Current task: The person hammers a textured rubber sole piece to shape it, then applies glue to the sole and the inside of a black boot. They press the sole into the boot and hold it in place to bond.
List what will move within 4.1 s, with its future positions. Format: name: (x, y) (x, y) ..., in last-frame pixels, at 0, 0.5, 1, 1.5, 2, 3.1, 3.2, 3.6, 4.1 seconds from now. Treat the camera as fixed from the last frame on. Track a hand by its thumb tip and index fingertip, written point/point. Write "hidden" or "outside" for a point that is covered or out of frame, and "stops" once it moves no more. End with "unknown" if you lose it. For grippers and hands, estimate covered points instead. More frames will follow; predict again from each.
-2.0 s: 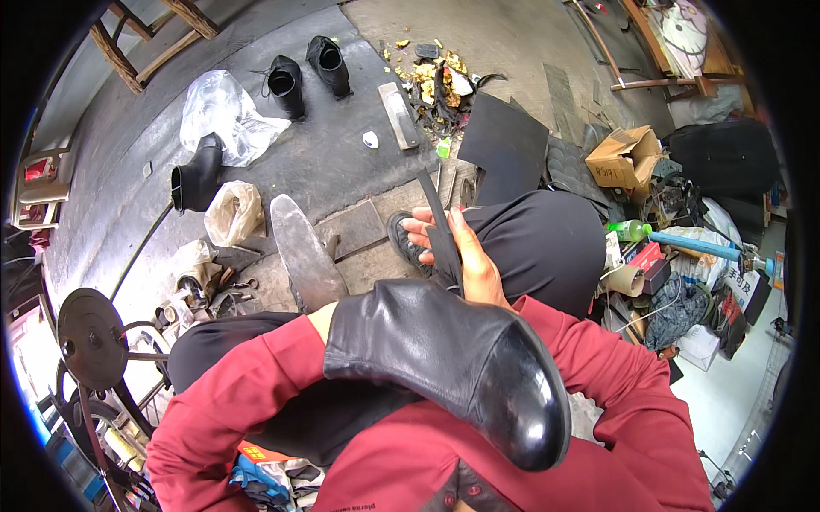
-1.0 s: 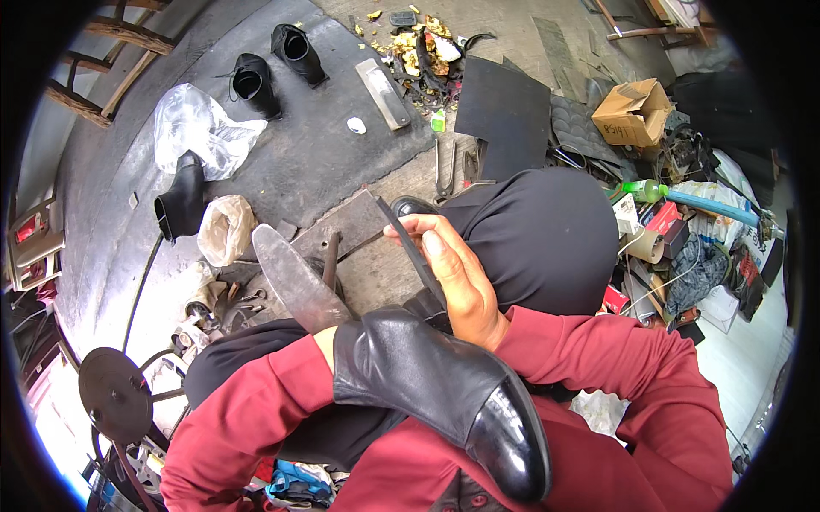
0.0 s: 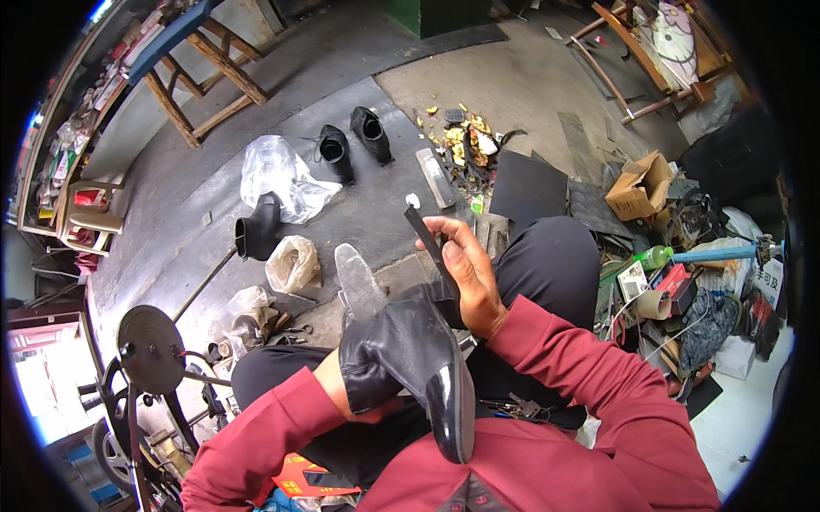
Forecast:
black leather ankle boot: (410, 356) (420, 344) (425, 310) (416, 297) (426, 305) (426, 321) (426, 314) (419, 311) (413, 317)
black rubber sole piece: (433, 253) (443, 270) (501, 268) (487, 264) (491, 259) (499, 325) (498, 320) (494, 303) (497, 307)
left hand: (419, 405)/(440, 368) (421, 334)/(424, 296) (459, 327)/(454, 282) (456, 315)/(458, 292) (457, 309)/(457, 294) (448, 358)/(461, 304) (450, 354)/(462, 302) (448, 342)/(464, 316) (436, 349)/(440, 317)
right hand: (449, 245)/(426, 225) (478, 251)/(432, 178) (513, 189)/(456, 168) (501, 198)/(455, 184) (509, 197)/(461, 195) (479, 233)/(451, 241) (478, 232)/(453, 235) (484, 237)/(453, 216) (495, 222)/(448, 216)

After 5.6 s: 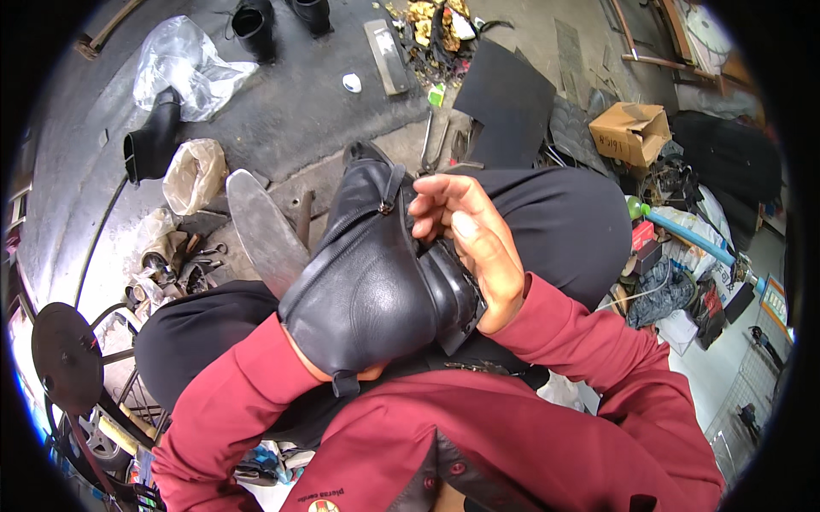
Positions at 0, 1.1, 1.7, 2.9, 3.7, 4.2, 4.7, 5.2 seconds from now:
black leather ankle boot: (372, 282) (369, 266) (361, 260) (355, 240) (417, 269) (481, 276) (465, 319) (458, 318)
black rubber sole piece: (469, 307) (455, 290) (454, 298) hidden (383, 195) (442, 190) (423, 225) (415, 225)
left hand: (422, 347)/(433, 247) (413, 263)/(427, 224) (413, 263)/(408, 207) (406, 346)/(414, 312) (423, 326)/(443, 284) (433, 349)/(462, 320) (442, 353)/(474, 335) (446, 348)/(478, 334)
right hand: (461, 222)/(418, 188) (438, 207)/(411, 217) (432, 195)/(400, 216) (440, 211)/(393, 199) (397, 233)/(376, 207) (463, 172)/(399, 198) (437, 202)/(398, 219) (434, 203)/(394, 210)

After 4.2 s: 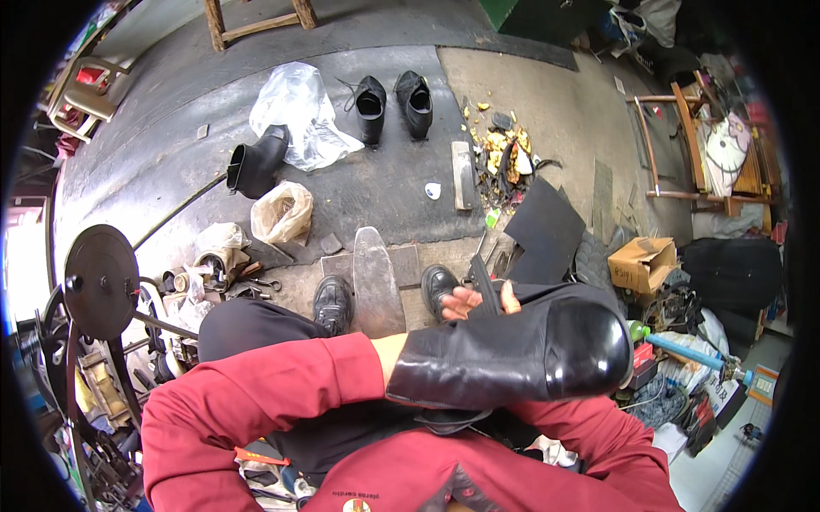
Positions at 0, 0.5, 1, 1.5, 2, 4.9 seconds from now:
black leather ankle boot: (506, 358) (488, 389) (482, 387) (494, 374) (500, 364) (495, 354)
black rubber sole piece: (487, 292) (469, 314) (463, 313) (473, 305) (476, 294) (466, 293)
left hand: (462, 404)/(489, 384) (466, 411)/(494, 400) (470, 408)/(496, 401) (478, 399)/(502, 397) (474, 388)/(496, 389) unknown
right hand: (506, 281)/(452, 291) (485, 298)/(449, 307) (483, 298)/(449, 298) (488, 294)/(457, 291) (494, 286)/(462, 286) (483, 284)/(456, 283)

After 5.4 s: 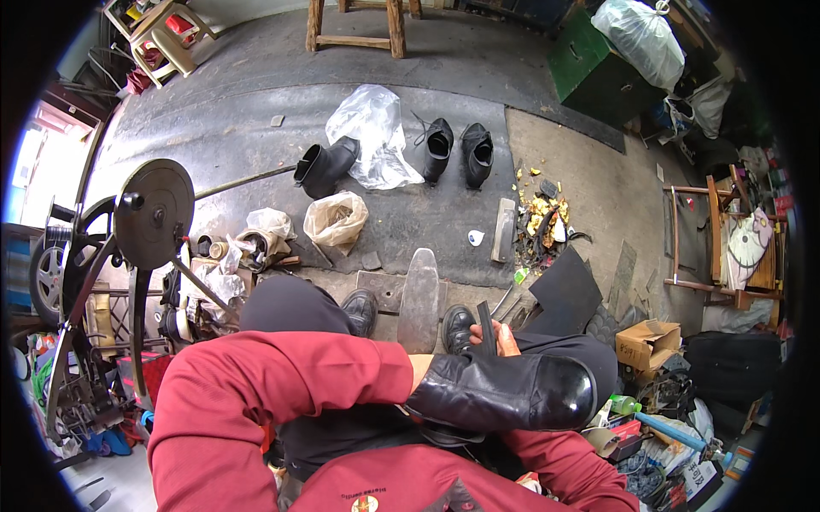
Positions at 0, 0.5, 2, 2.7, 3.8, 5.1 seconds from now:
black leather ankle boot: (500, 392) (499, 392) (454, 363) (452, 344) (454, 292) (492, 324)
black rubber sole piece: (486, 332) (484, 331) hidden hidden hidden (494, 390)
right hand: (505, 325)/(483, 321) (499, 327)/(481, 320) (498, 327)/(490, 303) (500, 310)/(478, 300) (516, 293)/(481, 296) (558, 319)/(523, 301)

